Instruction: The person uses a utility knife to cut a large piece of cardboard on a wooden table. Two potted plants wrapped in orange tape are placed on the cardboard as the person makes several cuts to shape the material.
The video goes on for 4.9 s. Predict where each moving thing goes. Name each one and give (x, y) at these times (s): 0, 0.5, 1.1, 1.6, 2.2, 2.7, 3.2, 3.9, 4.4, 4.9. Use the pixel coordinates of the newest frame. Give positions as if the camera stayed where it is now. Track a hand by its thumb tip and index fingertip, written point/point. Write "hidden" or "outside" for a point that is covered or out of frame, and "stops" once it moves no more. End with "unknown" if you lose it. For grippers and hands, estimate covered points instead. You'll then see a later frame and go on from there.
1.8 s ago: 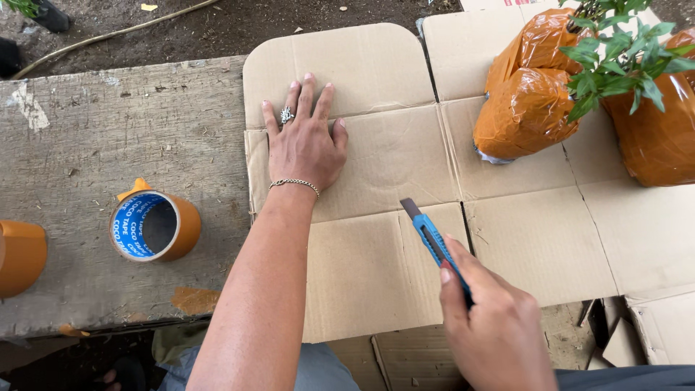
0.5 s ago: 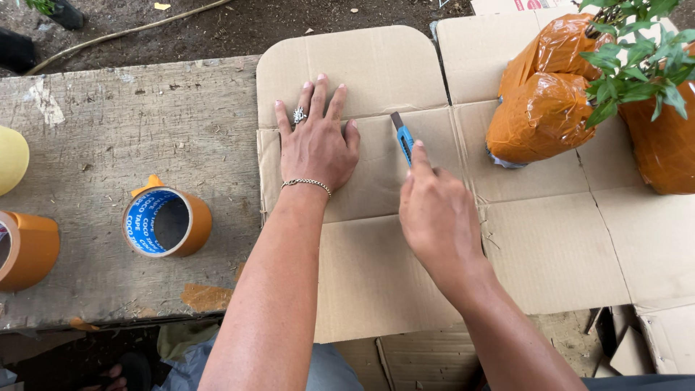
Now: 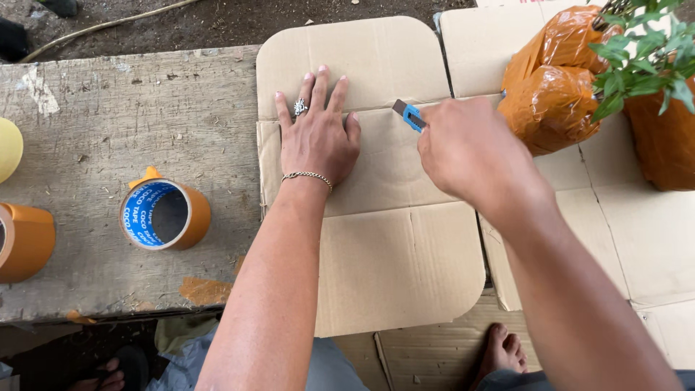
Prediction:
blue utility knife: (415, 118) (404, 97) (407, 113) (412, 121) (419, 155) (424, 180) (425, 198) (432, 224) (441, 252) (418, 35)
left hand: (352, 117)/(341, 77) (352, 118)/(341, 78) (367, 117)/(342, 75) (368, 116)/(341, 108) (366, 115)/(342, 89) (367, 116)/(339, 95) (367, 115)/(339, 98) (366, 116)/(340, 100) (363, 117)/(339, 77) (362, 120)/(357, 79)
right hand: (425, 133)/(432, 134) (441, 83)/(441, 94) (419, 121)/(436, 127) (445, 131)/(453, 148) (440, 163)/(435, 171) (447, 192)/(447, 204) (447, 214)/(444, 218) (455, 244)/(444, 224) (455, 263)/(451, 249) (436, 44)/(427, 28)

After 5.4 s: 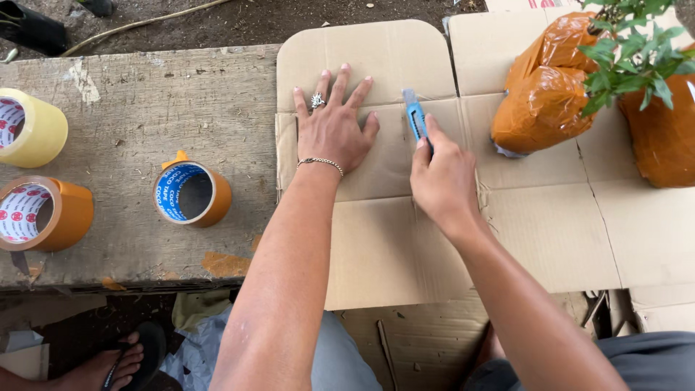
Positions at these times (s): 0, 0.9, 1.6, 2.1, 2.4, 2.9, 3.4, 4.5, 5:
blue utility knife: (417, 122) (417, 130) (413, 101) (409, 45) (405, 38) (404, 14) (403, 13) hidden (394, 18)
right hand: (424, 138)/(430, 114) (423, 149)/(431, 127) (418, 118)/(425, 94) (415, 58)/(417, 39) (413, 52)/(412, 44) (426, 7)/(434, 14) (435, 16)/(439, 19) (430, 13)/(434, 18) (422, 10)/(425, 17)

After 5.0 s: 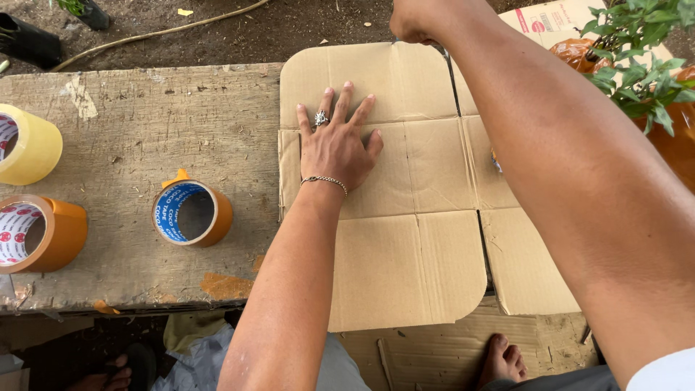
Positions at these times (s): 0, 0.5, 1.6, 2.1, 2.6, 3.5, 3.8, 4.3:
blue utility knife: (395, 39) (411, 19) (403, 36) (401, 34) (403, 39) (402, 49) (400, 60) (400, 76)
right hand: (422, 32)/(425, 38) (435, 25)/(439, 29) (429, 30)/(433, 32) (410, 20)/(424, 27) (424, 30)/(433, 39) (427, 48)/(435, 55) (428, 57)/(435, 63) (426, 80)/(441, 81)

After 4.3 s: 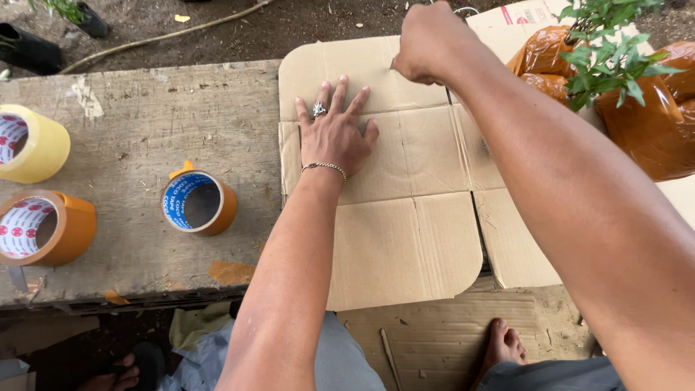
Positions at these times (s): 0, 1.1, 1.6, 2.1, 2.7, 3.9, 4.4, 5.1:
blue utility knife: (392, 67) (402, 105) (423, 95) (403, 40) (408, 33) (404, 62) (426, 164) (451, 288)
right hand: (417, 70)/(431, 71) (413, 114)/(428, 105) (435, 86)/(456, 99) (413, 46)/(406, 35) (417, 35)/(410, 29) (416, 67)/(411, 69) (442, 179)/(438, 177) (478, 338)/(469, 303)

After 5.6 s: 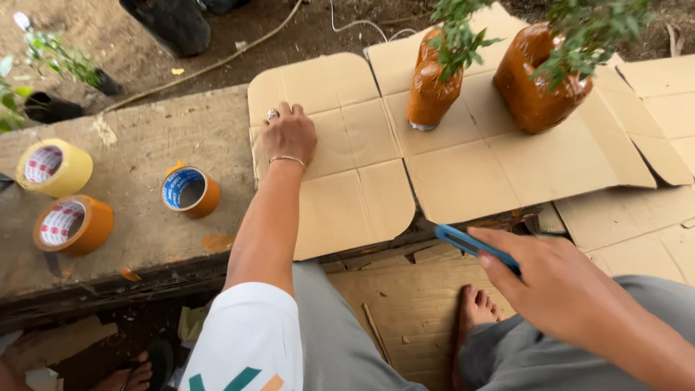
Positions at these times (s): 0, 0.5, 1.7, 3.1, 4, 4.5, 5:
blue utility knife: (476, 248) (445, 143) (470, 156) (470, 156) (470, 156) (465, 155) (479, 161)
left hand: (308, 119)/(300, 115) (303, 178)/(250, 158) (319, 72)/(298, 62) (287, 188)/(267, 174) (285, 189)/(269, 174) (253, 192)/(256, 175) (257, 193)/(252, 179)
right hand: (490, 263)/(483, 238) (465, 172)/(448, 142) (359, 144)/(349, 118) (534, 231)/(527, 208) (538, 247)/(524, 213) (487, 176)/(482, 149) (502, 174)/(489, 157)

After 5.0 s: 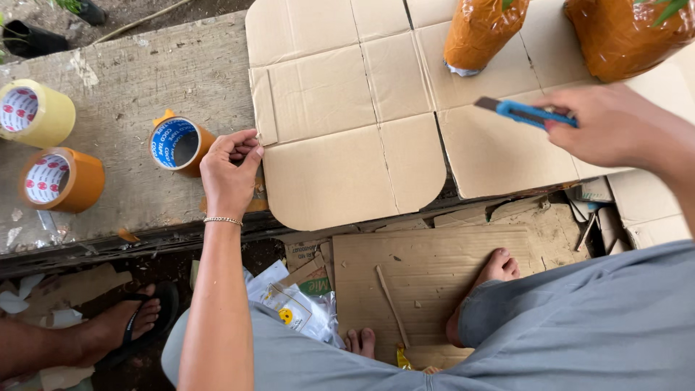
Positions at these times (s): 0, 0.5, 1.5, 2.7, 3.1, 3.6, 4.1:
blue utility knife: (528, 114) (623, 122) (634, 174) stops
left hand: (261, 148)/(255, 132) (255, 155)/(249, 130) (298, 179)/(294, 160) (317, 229)/(302, 156) (316, 222)/(303, 156) (315, 221)/(302, 156) (308, 220)/(303, 155)
right hand: (560, 132)/(544, 110) (659, 144)/(640, 118) (656, 188)/(653, 167) (650, 188)/(646, 160) stops

